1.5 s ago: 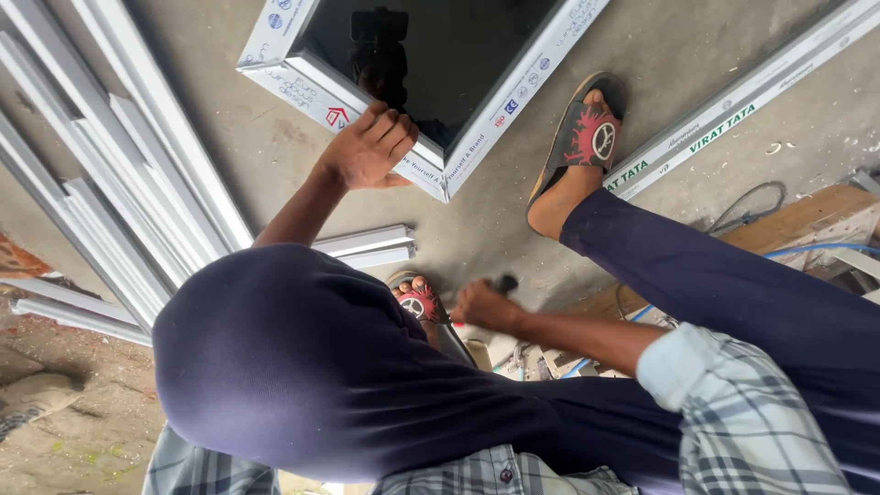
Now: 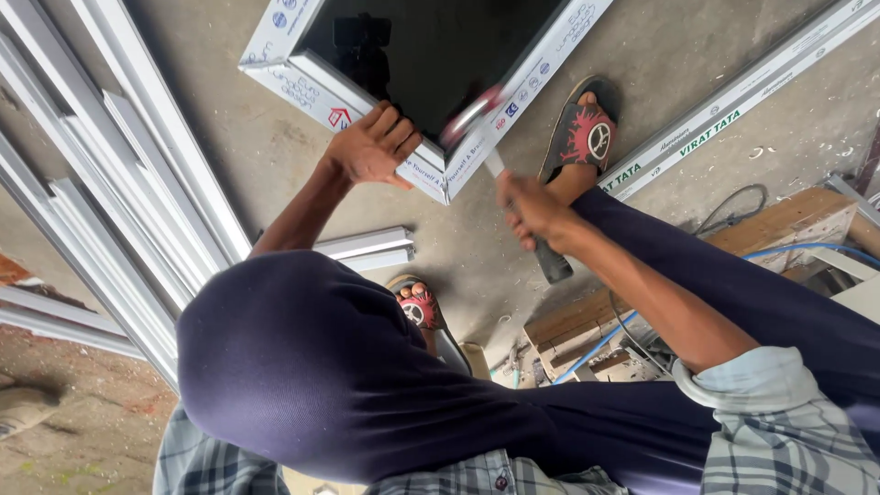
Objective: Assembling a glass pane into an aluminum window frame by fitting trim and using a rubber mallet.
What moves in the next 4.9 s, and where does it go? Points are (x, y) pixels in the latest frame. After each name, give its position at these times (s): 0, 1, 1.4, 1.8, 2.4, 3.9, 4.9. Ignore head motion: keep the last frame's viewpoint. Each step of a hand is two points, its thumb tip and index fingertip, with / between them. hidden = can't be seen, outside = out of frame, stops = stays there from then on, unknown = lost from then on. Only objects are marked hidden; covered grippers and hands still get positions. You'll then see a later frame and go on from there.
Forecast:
red-headed mallet with black grip: (502, 176) (438, 110) (402, 70) (370, 99) (495, 184) (493, 194) (475, 203)
left hand: (412, 187)/(408, 134) (386, 178)/(375, 106) (387, 182)/(374, 119) (392, 182)/(375, 121) (424, 204)/(416, 145) (422, 189)/(398, 147) (406, 195)/(396, 147)
right hand: (503, 170)/(508, 202) (441, 107)/(443, 141) (388, 75)/(396, 110) (379, 83)/(391, 120) (495, 184)/(497, 208) (494, 193)/(497, 217) (514, 172)/(505, 197)

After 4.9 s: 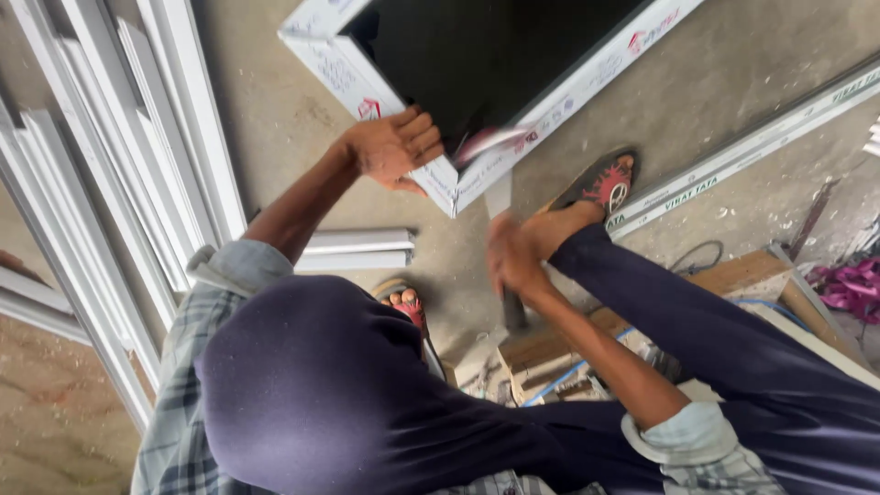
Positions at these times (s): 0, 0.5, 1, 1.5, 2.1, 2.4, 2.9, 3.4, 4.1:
red-headed mallet with black grip: (500, 217) (475, 178) (447, 167) (455, 92) (467, 151) (465, 272) stops
white window frame with dark glass: (495, 55) (495, 55) (495, 55) (495, 55) (495, 55) (495, 55) (588, 4) (496, 53) (547, 74)
left hand: (426, 197)/(426, 148) (398, 178)/(342, 50) (398, 178)/(337, 45) (391, 160)/(302, 54) (394, 157)/(305, 62) (419, 152)/(327, 111) (424, 146)/(327, 115) (273, 104)/(205, 64) (295, 135)/(226, 128)
right hand: (542, 195)/(526, 216) (473, 184)/(470, 215) (463, 160)/(459, 191) (447, 106)/(434, 141) (453, 172)/(459, 190) (471, 274)/(481, 269) (518, 160)/(516, 111) (406, 184)/(408, 147) (603, 192)/(616, 159)

